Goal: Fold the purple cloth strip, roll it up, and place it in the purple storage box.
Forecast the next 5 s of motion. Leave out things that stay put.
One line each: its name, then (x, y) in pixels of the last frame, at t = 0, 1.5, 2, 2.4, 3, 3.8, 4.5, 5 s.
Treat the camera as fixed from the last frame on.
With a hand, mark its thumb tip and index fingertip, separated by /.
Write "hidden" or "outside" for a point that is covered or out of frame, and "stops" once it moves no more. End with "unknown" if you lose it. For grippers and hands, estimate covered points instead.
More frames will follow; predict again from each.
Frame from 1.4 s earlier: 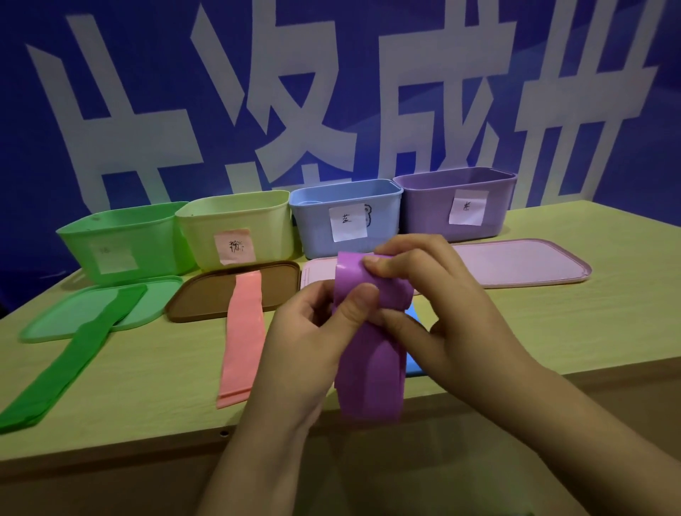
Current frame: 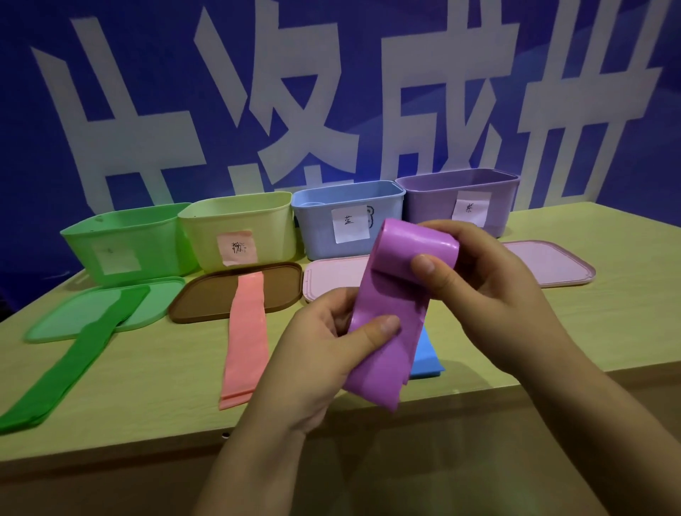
purple cloth strip: (396, 303) (416, 279) (417, 285) (416, 304) (396, 314) (397, 312) (382, 316) (400, 348)
left hand: (407, 327)/(392, 297) (395, 334)/(356, 295) (398, 325)/(369, 300) (404, 325)/(382, 285) (374, 317)/(384, 297) (405, 343)/(387, 281) (412, 335)/(376, 284) (417, 389)/(433, 326)
right hand: (416, 258)/(415, 227) (452, 284)/(426, 234) (442, 273)/(426, 243) (431, 300)/(421, 257) (387, 324)/(396, 261) (399, 339)/(401, 272) (395, 350)/(377, 293) (418, 302)/(389, 323)

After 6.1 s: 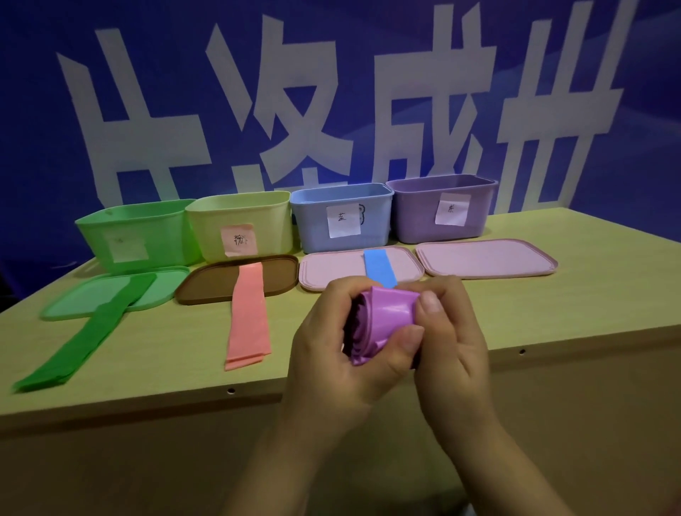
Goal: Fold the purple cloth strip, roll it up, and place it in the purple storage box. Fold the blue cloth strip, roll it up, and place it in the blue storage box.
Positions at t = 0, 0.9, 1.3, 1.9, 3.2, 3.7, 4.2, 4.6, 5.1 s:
purple cloth strip: (384, 322) (391, 164) (425, 122) (431, 140) (432, 205) (432, 205) hidden hidden hidden
blue cloth strip: (380, 273) (380, 273) (380, 273) (380, 273) (380, 273) (380, 273) (386, 312) (384, 273) (388, 208)
left hand: (433, 324)/(396, 289) (391, 150)/(395, 168) (406, 121)/(404, 140) (416, 141)/(415, 144) (411, 155)/(420, 176) (357, 169)/(373, 189) (344, 234)/(359, 253) (353, 234)/(342, 229) (354, 171)/(365, 156)
right hand: (417, 298)/(397, 314) (391, 189)/(392, 159) (418, 140)/(421, 102) (427, 154)/(423, 138) (434, 196)/(423, 181) (386, 213)/(383, 212) (373, 255)/(381, 255) (361, 220)/(367, 214) (366, 170)/(369, 154)

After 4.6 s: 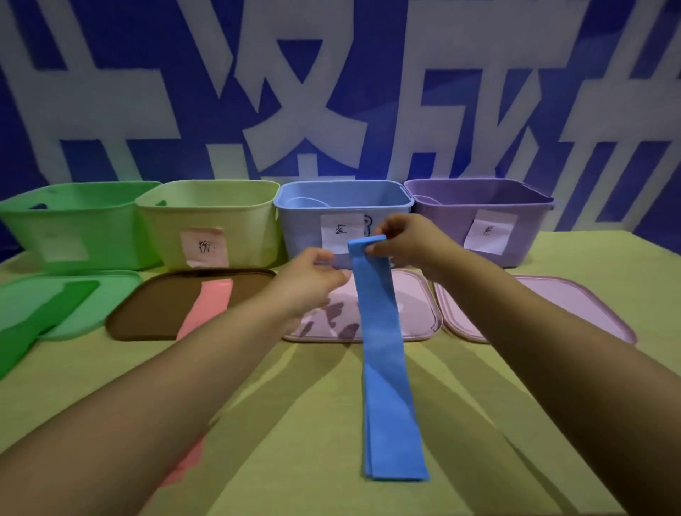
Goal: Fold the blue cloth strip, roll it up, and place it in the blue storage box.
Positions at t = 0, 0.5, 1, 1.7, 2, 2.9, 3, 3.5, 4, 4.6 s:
blue cloth strip: (386, 362) (378, 378) (316, 508) outside outside outside outside outside outside outside
left hand: (349, 269)/(336, 256) (331, 259)/(358, 240) unknown

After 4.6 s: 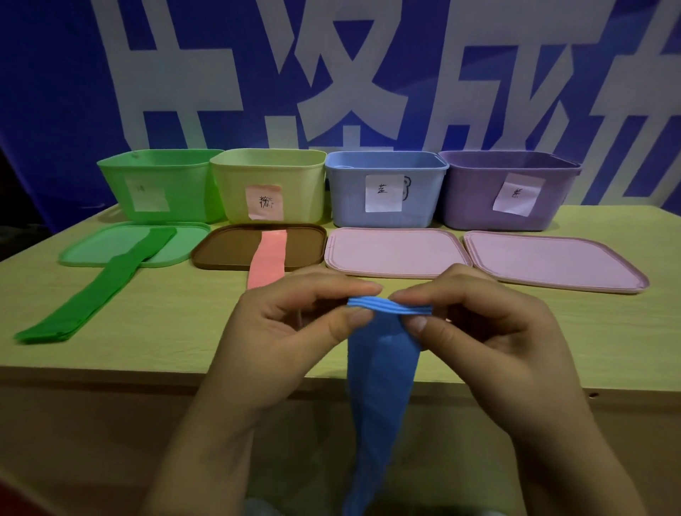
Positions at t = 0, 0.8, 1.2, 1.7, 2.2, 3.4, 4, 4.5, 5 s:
blue cloth strip: (380, 394) (376, 397) (356, 396) (370, 390) (371, 399) (342, 382) (359, 381) (372, 381) (354, 375)
left hand: (368, 310)/(391, 277) (356, 305)/(396, 307) (373, 291)/(400, 299) (375, 308)/(393, 301) (396, 316)/(393, 293) (358, 293)/(384, 284) (394, 324)/(387, 289) (373, 313)/(394, 310) (384, 279)/(385, 301)
right hand: (410, 319)/(384, 289) (403, 308)/(373, 289) (395, 312)/(368, 300) (428, 299)/(378, 291) (386, 308)/(377, 298) (381, 299)/(355, 290) (383, 297)/(370, 274) (391, 289)/(383, 272) (386, 303)/(374, 289)

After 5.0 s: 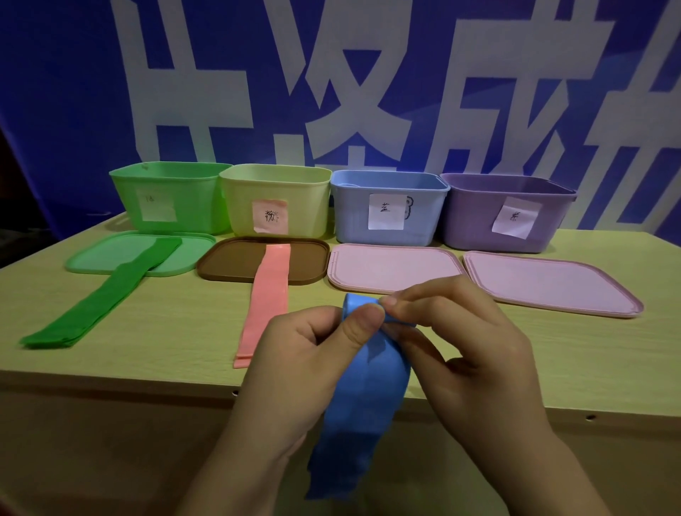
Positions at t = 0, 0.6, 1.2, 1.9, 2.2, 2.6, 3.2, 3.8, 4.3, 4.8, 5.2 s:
blue cloth strip: (362, 388) (369, 402) (383, 398) (386, 394) (381, 385) (377, 399) (390, 384) (417, 366) (389, 387) (375, 400) (367, 404)
left hand: (395, 298)/(392, 318) (385, 357)/(402, 308) (394, 376)/(404, 314) (400, 336)/(402, 331) (418, 345)/(408, 314) (405, 340)/(406, 310) (387, 349)/(407, 320) (415, 337)/(429, 327) (411, 348)/(415, 326) (414, 353)/(413, 322) (391, 402)/(385, 348)
right hand: (393, 319)/(381, 306) (395, 339)/(372, 306) (406, 321)/(384, 284) (412, 307)/(406, 282) (403, 327)/(396, 294) (428, 321)/(390, 278) (435, 322)/(424, 284) (440, 311)/(436, 278) (412, 336)/(409, 299) (420, 342)/(389, 305) (419, 334)/(389, 300)

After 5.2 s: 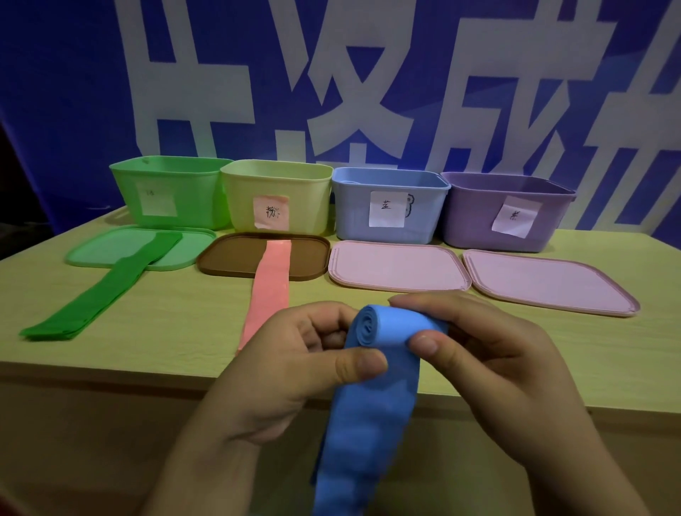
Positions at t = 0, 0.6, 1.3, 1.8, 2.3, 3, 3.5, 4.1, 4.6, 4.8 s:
blue cloth strip: (372, 394) (393, 364) (388, 367) (395, 371) (398, 357) (398, 335) (378, 353) (394, 309) (402, 269) (399, 260)
left hand: (397, 392)/(389, 341) (401, 336)/(416, 317) (422, 302)/(406, 323) (424, 330)/(424, 311) (387, 336)/(405, 314) (392, 324)/(410, 315) (401, 321)/(394, 317) (396, 342)/(380, 314) (362, 326)/(356, 300) (350, 318)/(351, 295)
right hand: (425, 325)/(395, 292) (425, 305)/(417, 267) (397, 323)/(394, 290) (419, 316)/(407, 292) (441, 308)/(418, 266) (436, 296)/(419, 264) (390, 322)/(389, 277) (431, 268)/(418, 229) (430, 224)/(431, 186) (442, 214)/(442, 173)

